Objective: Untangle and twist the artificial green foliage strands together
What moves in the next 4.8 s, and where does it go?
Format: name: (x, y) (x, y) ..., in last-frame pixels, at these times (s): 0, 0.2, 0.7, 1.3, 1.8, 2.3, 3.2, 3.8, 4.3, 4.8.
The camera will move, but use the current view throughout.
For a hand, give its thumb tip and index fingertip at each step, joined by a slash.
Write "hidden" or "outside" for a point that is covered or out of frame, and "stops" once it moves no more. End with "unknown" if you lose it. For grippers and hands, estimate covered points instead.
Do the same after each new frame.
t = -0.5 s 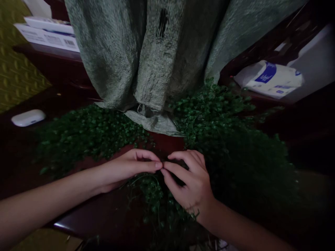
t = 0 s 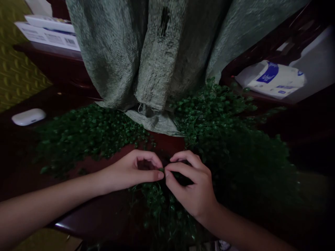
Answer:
tangled bunch of artificial green foliage strands: (162, 201) (161, 202) (162, 205) (159, 213) (159, 212) (158, 202) (161, 195) (164, 200) (160, 199) (160, 201)
left hand: (165, 174)/(163, 174) (165, 171)/(165, 173) (165, 176)/(163, 178) (160, 181)/(158, 188) (157, 186)/(156, 188) (154, 149)/(151, 153) (156, 159)/(156, 163) (163, 181)/(153, 174) (156, 173)/(159, 174) (160, 169)/(161, 172)
right hand: (170, 168)/(165, 173) (170, 169)/(165, 171) (168, 175)/(168, 184) (165, 184)/(165, 198) (165, 186)/(166, 198) (168, 174)/(163, 179) (175, 167)/(164, 163) (172, 164)/(167, 164) (169, 169)/(162, 167) (165, 173)/(163, 178)

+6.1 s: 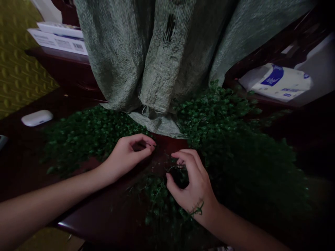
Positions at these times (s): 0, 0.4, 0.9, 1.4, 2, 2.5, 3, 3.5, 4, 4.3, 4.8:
tangled bunch of artificial green foliage strands: (164, 201) (164, 200) (167, 195) (168, 193) (173, 200) (176, 203) (175, 197) (177, 206) (186, 198) (188, 189) (187, 185)
left hand: (156, 148)/(155, 146) (153, 145)/(155, 145) (164, 165)/(164, 162) (159, 149)/(159, 148) (153, 154)/(154, 151) (156, 160)/(156, 160) (156, 158)/(163, 158) (152, 165)/(172, 148) (166, 177)/(171, 175) (167, 172)/(172, 169) (164, 160)/(170, 170)
right hand: (174, 173)/(171, 157) (174, 172)/(176, 152) (179, 163)/(182, 150) (188, 163)/(184, 157) (203, 175)/(197, 187) (207, 176)/(205, 187) (199, 168)/(191, 177) (173, 180)/(170, 184) (188, 163)/(188, 170) (194, 154)/(192, 155) (198, 145)/(196, 149)

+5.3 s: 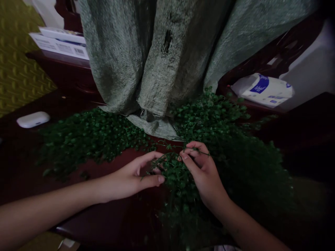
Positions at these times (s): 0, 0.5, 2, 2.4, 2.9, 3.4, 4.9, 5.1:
tangled bunch of artificial green foliage strands: (181, 183) (179, 185) (178, 182) (178, 185) (177, 186) (175, 188) (172, 185) (170, 189)
left hand: (167, 179)/(171, 167) (161, 162)/(163, 164) (160, 154)/(158, 160) (160, 157)/(158, 157) (163, 167)/(164, 156) (160, 179)/(166, 146) (162, 170)/(154, 155) (164, 179)/(157, 159)
right hand: (182, 152)/(184, 154) (193, 158)/(190, 150) (198, 146)/(204, 146) (241, 145)/(251, 144) (170, 176)/(165, 168) (166, 176)/(164, 175) (167, 171)/(162, 171) (167, 173)/(163, 178)

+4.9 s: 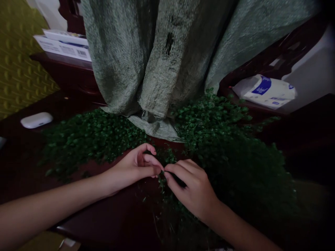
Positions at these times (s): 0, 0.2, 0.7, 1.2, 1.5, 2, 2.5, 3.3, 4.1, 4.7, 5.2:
tangled bunch of artificial green foliage strands: (173, 187) (171, 191) (172, 198) (171, 203) (164, 197) (165, 197) (172, 205) (184, 199) (181, 197) (175, 201) (173, 201)
left hand: (163, 171)/(154, 157) (164, 181)/(158, 161) (163, 182)/(162, 175) (170, 183)/(164, 175) (165, 184)/(160, 171) (168, 183)/(159, 174) (164, 194)/(160, 181) (161, 158)/(154, 157) (141, 137)/(142, 137) (161, 174)/(167, 177) (155, 171)/(159, 174)
right hand: (168, 172)/(163, 173) (168, 174)/(164, 179) (170, 180)/(168, 186) (170, 183)/(171, 196) (165, 180)/(165, 187) (166, 182)/(165, 192) (168, 196)/(168, 207) (176, 171)/(174, 179) (172, 170)/(174, 151) (169, 175)/(170, 176) (168, 175)/(162, 176)

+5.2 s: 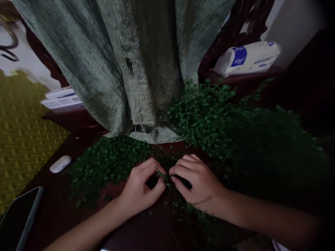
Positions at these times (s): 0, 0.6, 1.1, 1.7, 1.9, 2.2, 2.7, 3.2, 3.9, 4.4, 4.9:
tangled bunch of artificial green foliage strands: (185, 199) (187, 200) (188, 204) (188, 208) (189, 209) (190, 212) (191, 219) (192, 207) (188, 200) (185, 195) (179, 201)
left hand: (161, 176)/(166, 177) (161, 174)/(162, 180) (162, 173)/(160, 183) (169, 181)/(166, 190) (169, 181)/(165, 192) (172, 188)/(168, 198) (169, 195)/(161, 205) (166, 195)/(164, 204) (135, 145)/(139, 145) (153, 159)/(155, 158) (169, 180)/(171, 176)
right hand: (174, 176)/(170, 178) (174, 178)/(175, 185) (172, 180)/(169, 178) (175, 181)/(180, 188) (175, 183)/(179, 189) (176, 186)/(184, 196) (178, 196)/(184, 204) (180, 178)/(186, 187) (175, 176)/(172, 169) (177, 180)/(175, 173) (165, 209)/(167, 188)

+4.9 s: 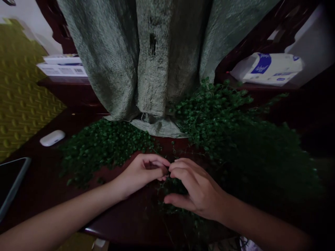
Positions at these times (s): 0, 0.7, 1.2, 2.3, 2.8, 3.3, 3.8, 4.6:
tangled bunch of artificial green foliage strands: (179, 195) (177, 199) (177, 204) (176, 211) (175, 212) (179, 189) (181, 189) (179, 186)
left hand: (169, 174)/(172, 170) (167, 176)/(168, 176) (167, 180)/(169, 184) (167, 184)/(168, 198) (164, 185)/(159, 198) (144, 139)/(148, 137) (123, 131)/(127, 131) (166, 172)/(162, 175)
right hand: (165, 201)/(169, 181) (173, 175)/(171, 178) (176, 177)/(172, 182) (175, 184)/(170, 191) (172, 188)/(171, 194) (180, 171)/(174, 167) (177, 169)/(164, 165) (183, 167)/(176, 167)

